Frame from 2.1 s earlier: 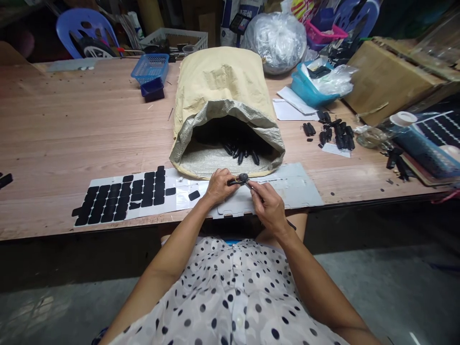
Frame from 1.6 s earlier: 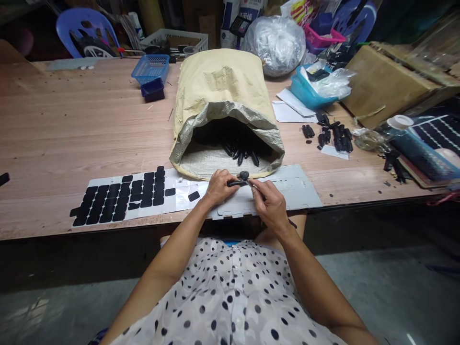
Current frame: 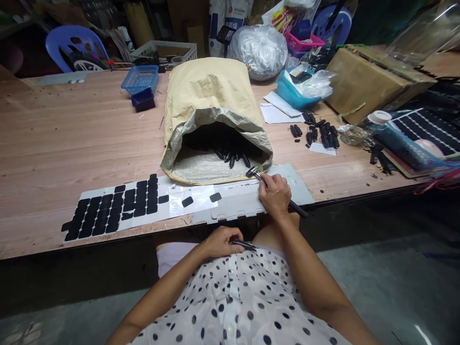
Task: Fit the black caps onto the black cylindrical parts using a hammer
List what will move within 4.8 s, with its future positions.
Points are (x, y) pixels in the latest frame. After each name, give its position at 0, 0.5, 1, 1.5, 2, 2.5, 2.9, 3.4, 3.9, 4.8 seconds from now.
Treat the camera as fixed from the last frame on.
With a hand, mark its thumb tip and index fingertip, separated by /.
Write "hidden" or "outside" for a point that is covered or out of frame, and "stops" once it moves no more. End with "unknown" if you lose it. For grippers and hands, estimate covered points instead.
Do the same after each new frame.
small hammer with black handle: (264, 183) (264, 183) (263, 182) (264, 183) (264, 182) (265, 183) (256, 191) (250, 197) (248, 199) (258, 194)
black cylindrical part: (227, 157) (227, 157) (228, 165) (229, 173) (233, 187) stops
left hand: (242, 251)/(241, 245) (231, 239)/(233, 234) (225, 158)/(226, 159) (224, 178)/(225, 174) (228, 190)/(231, 187) (229, 189)/(231, 187) (230, 191)/(232, 187) (231, 190)/(233, 184) (232, 190)/(233, 190) (233, 191)/(234, 189)
right hand: (263, 181)/(259, 175) (262, 181)/(258, 175) (261, 182)/(258, 174) (262, 182)/(257, 175) (263, 181)/(259, 175) (263, 181)/(259, 174) (254, 189)/(246, 180) (248, 197)/(239, 188) (246, 197)/(237, 189) (254, 195)/(244, 184)

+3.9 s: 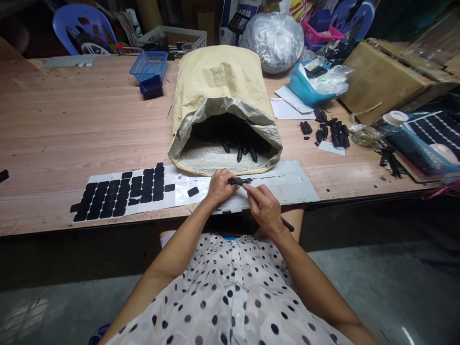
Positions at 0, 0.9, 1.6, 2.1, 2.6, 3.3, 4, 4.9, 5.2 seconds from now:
small hammer with black handle: (252, 194) (263, 188) (279, 187) (268, 180) stops
black cylindrical part: (239, 181) (240, 182) (241, 182) (240, 182) (239, 183) (237, 190) (239, 208) (242, 213) (243, 213)
left hand: (236, 184)/(237, 184) (237, 185)/(238, 183) (233, 187)/(239, 182) (233, 185)/(238, 180) (233, 185)/(237, 181) (233, 186)/(235, 197) (238, 206)/(239, 217) (241, 212)/(240, 225) (242, 213)/(240, 226)
right hand: (251, 192)/(241, 183) (259, 189)/(250, 178) (275, 184)/(269, 176) (267, 179)/(260, 172) stops

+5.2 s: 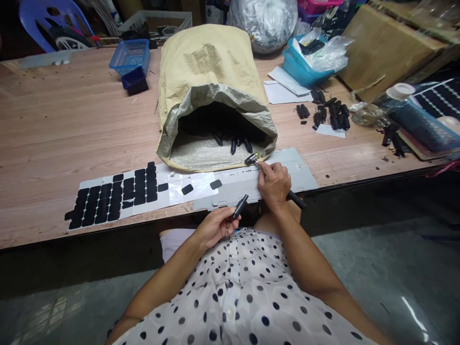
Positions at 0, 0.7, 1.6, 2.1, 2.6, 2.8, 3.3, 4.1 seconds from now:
small hammer with black handle: (264, 171) (263, 171) (264, 170) (247, 181) (249, 179) (250, 183) (261, 169) (260, 170)
black cylindrical part: (233, 147) (233, 147) (228, 177) (226, 176) (229, 174) (228, 175) (226, 166) (223, 173)
left hand: (239, 207)/(238, 219) (241, 224)/(239, 229) (225, 181)/(228, 177) (226, 179)/(229, 174) (227, 178)/(231, 174) (227, 178)/(231, 175) (219, 162)/(220, 177) (216, 164)/(215, 183)
right hand: (262, 170)/(257, 163) (261, 171)/(256, 164) (262, 171)/(257, 163) (244, 180)/(236, 173) (246, 181)/(236, 171) (247, 182)/(238, 174) (259, 168)/(254, 162) (259, 168)/(254, 162)

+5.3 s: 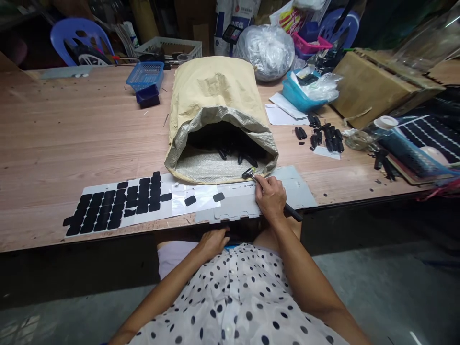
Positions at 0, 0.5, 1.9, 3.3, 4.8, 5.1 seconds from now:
small hammer with black handle: (260, 185) (259, 184) (248, 198) (263, 185) stops
black cylindrical part: (222, 153) (220, 153) (226, 189) (230, 186) hidden hidden
left hand: (227, 241)/(230, 233) (224, 154)/(219, 155) (226, 192)/(231, 189) (224, 183)/(221, 194) (243, 233)/(246, 229) (218, 149)/(218, 152)
right hand: (259, 183)/(254, 177) (257, 183)/(253, 177) (245, 196)/(236, 188) (261, 184)/(256, 178) stops

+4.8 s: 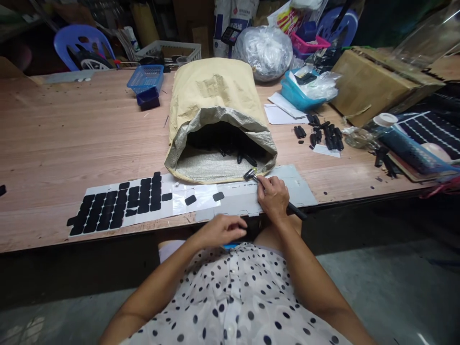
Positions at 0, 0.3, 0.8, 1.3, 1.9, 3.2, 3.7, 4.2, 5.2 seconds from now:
small hammer with black handle: (263, 185) (261, 185) (261, 185) (262, 184) (247, 194) (258, 182) stops
black cylindrical part: hidden hidden (225, 169) (227, 190) (227, 189) (225, 185) (223, 183) (217, 180) (227, 223)
left hand: (243, 232)/(246, 229) (218, 149)/(218, 152) (224, 174)/(225, 172) (226, 192)/(228, 189) (228, 193)/(230, 190) (226, 184)/(226, 190) (221, 179)/(226, 189) (214, 175)/(220, 187) (229, 214)/(228, 230)
right hand: (260, 183)/(256, 177) (260, 184)/(255, 178) (259, 184)/(255, 178) (260, 183)/(256, 177) (246, 193)/(237, 186) (255, 178)/(250, 174) stops

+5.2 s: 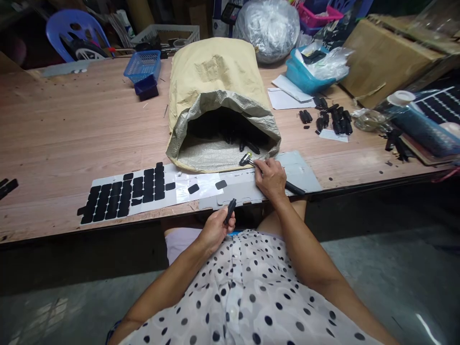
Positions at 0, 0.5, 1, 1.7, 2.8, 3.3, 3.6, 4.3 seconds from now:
small hammer with black handle: (259, 169) (258, 169) (258, 171) (259, 173) (250, 192) (255, 191) (269, 175) (265, 173)
black cylindrical part: (241, 146) (241, 146) (238, 162) (234, 183) (231, 183) (234, 184) (235, 181) (240, 191)
left hand: (231, 201)/(231, 218) (234, 225)/(233, 221) (239, 147)/(237, 149) (231, 187)/(232, 183) (232, 187)/(233, 185) (233, 187)/(234, 185) (232, 184)/(233, 184) (237, 193)/(240, 194)
right hand: (256, 168)/(252, 162) (256, 168)/(251, 163) (255, 171)/(250, 165) (255, 171)/(252, 165) (246, 190)/(236, 182) (253, 189)/(243, 180) (266, 172)/(260, 165) (263, 172)/(257, 165)

